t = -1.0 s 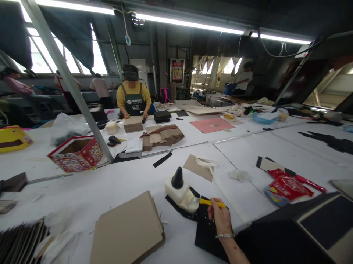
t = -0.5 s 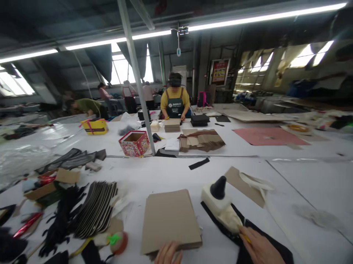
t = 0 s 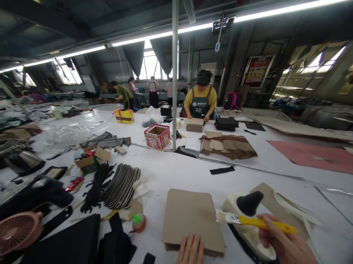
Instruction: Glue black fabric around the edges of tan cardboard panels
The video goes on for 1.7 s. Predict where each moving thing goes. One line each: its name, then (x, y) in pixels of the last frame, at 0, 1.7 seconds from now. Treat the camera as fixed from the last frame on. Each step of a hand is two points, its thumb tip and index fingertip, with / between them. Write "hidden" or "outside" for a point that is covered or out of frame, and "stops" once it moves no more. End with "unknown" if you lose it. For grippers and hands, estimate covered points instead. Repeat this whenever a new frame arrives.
yellow-handled glue brush: (254, 222) (225, 245)
left hand: (199, 249)/(202, 243) (192, 238)/(198, 236)
right hand: (258, 215)/(251, 216) (224, 253)/(227, 258)

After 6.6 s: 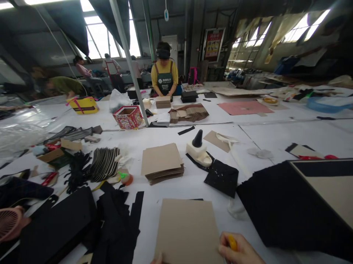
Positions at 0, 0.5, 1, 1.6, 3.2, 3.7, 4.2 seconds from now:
yellow-handled glue brush: (232, 243) hidden hidden (217, 227) (213, 225) (211, 224) (210, 223)
tan cardboard panel: (188, 233) (187, 230) (187, 228) (188, 226) (187, 224) stops

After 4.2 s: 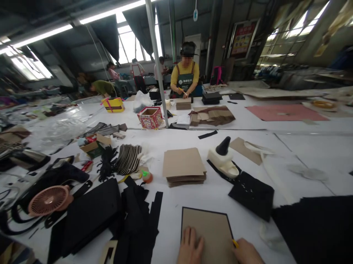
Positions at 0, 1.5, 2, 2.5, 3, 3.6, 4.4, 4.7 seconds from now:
yellow-handled glue brush: (235, 243) outside outside outside outside outside hidden hidden
left hand: (205, 254)/(203, 237) outside/(191, 241) outside/(195, 241) outside/(198, 242) outside/(199, 243) outside/(223, 248) outside/(240, 242) (225, 238)/(220, 214)
right hand: (238, 248)/(236, 251) outside/(232, 255) outside/(232, 256) outside/(231, 258) outside/(231, 258) outside unknown

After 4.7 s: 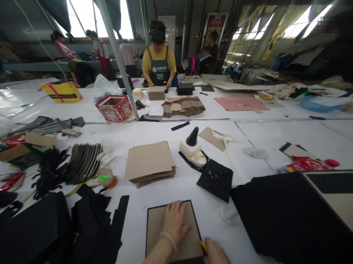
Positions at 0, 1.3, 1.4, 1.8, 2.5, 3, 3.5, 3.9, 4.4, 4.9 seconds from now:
yellow-handled glue brush: hidden (199, 215) (198, 215) (196, 215) (194, 215) (193, 215) (194, 215) (212, 216) (182, 216) (173, 213)
left hand: (192, 230)/(188, 206) (181, 221)/(181, 203) (181, 220)/(181, 203) (179, 217)/(181, 203) (178, 216)/(181, 204) (178, 217)/(181, 204) (180, 245)/(183, 228) (178, 253)/(181, 232) (180, 254)/(178, 242) (171, 253)/(179, 241)

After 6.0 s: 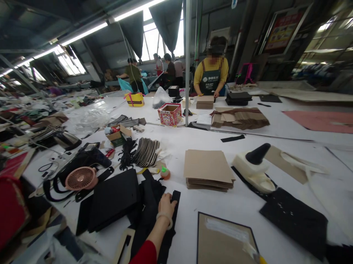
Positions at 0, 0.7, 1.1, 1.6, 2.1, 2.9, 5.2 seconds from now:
yellow-handled glue brush: hidden (248, 255) (243, 250) outside (259, 238) (255, 236) hidden
black fabric strip: (173, 209) (181, 215) (219, 253) outside (223, 230) (223, 228) (227, 229)
left hand: (174, 203)/(173, 200) (179, 212)/(181, 216) (207, 253)/(212, 243) outside unknown

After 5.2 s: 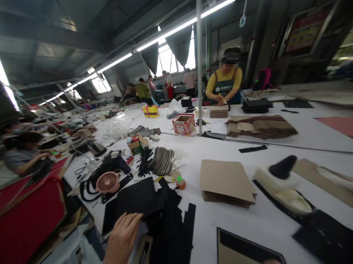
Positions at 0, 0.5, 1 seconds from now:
black fabric sheet: (135, 202) outside outside
left hand: (138, 226)/(142, 217) outside (219, 237)/(216, 241)

